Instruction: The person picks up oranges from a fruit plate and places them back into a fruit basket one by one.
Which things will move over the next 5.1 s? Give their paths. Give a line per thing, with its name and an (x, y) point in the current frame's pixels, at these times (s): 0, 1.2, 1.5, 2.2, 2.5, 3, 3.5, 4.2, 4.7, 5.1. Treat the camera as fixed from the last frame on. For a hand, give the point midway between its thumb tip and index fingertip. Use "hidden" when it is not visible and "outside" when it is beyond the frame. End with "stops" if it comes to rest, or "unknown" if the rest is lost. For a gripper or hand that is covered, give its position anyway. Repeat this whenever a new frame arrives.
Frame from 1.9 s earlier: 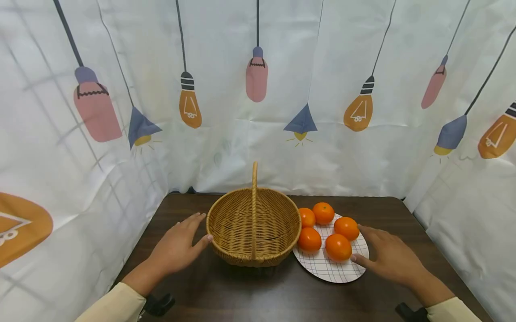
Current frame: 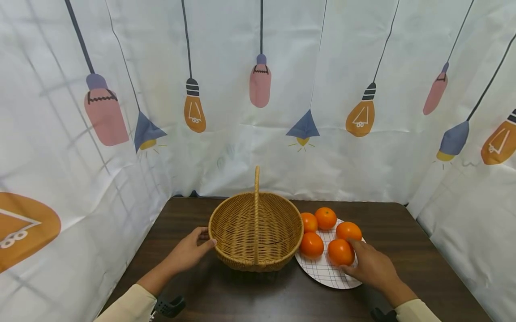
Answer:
orange: (340, 252) (336, 238) (334, 234) (325, 225) (320, 223) (312, 220) (306, 218) (298, 219) (293, 220) (246, 240)
right hand: (338, 259) (333, 242) (331, 238) (323, 230) (318, 227) (310, 224) (303, 222) (294, 222) (289, 223) (289, 224)

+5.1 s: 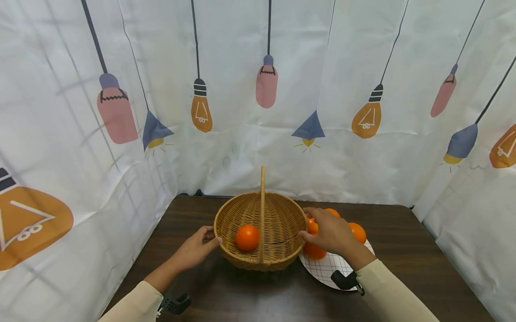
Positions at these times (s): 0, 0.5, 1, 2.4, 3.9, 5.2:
orange: (315, 248) (315, 248) (315, 248) (315, 245) (322, 236) (317, 220)
right hand: (294, 224) (298, 226) (305, 229) (310, 244) (317, 239) (313, 222)

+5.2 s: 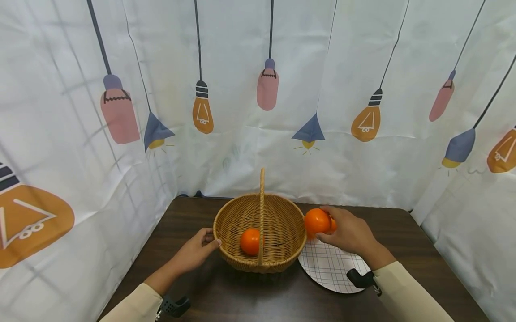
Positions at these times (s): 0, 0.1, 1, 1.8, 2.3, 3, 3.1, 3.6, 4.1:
orange: (317, 222) (315, 221) (302, 220) (271, 238) stops
right hand: (312, 224) (311, 223) (296, 222) (291, 225) (296, 227) (306, 231) (309, 231) (322, 232) (334, 235)

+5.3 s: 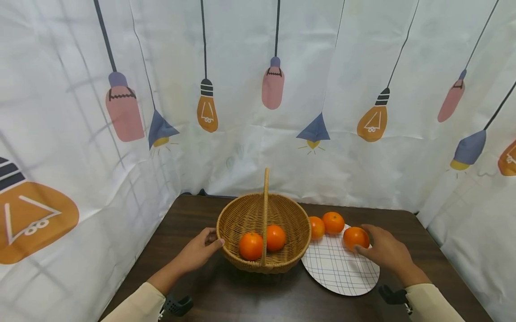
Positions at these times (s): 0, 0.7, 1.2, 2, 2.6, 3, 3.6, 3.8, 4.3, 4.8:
orange: (356, 239) (356, 239) (355, 239) (351, 230) (340, 226) (331, 224) (315, 221) (310, 221) (300, 225) (277, 248)
right hand: (352, 241) (352, 239) (351, 242) (345, 232) (334, 229) (326, 227) (309, 223) (303, 223) (294, 227) (297, 229)

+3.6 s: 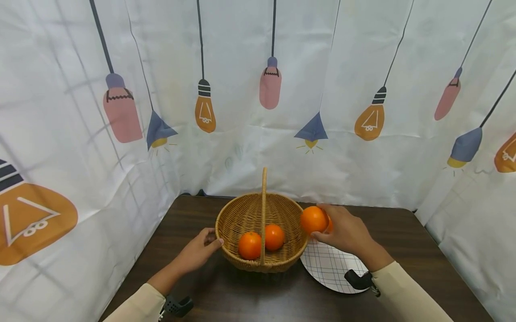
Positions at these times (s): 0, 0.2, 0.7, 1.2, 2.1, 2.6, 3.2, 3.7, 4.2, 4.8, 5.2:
orange: (313, 220) (309, 220) (299, 224) (276, 247) stops
right hand: (308, 222) (302, 222) (292, 226) (295, 228) (316, 228) (322, 225) (325, 222) (325, 222) (325, 223) (329, 222) (330, 218)

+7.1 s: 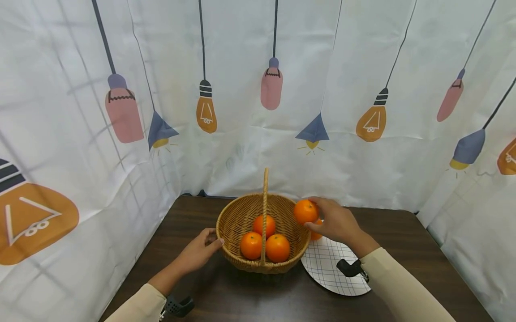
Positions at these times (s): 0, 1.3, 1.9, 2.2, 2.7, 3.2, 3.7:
orange: (306, 212) (279, 225) stops
orange: (316, 231) (316, 231) (316, 231) (316, 231) (316, 228) (317, 226) (322, 216)
right hand: (299, 215) (307, 219) (312, 227) (311, 228) (309, 229) (311, 228) (317, 218)

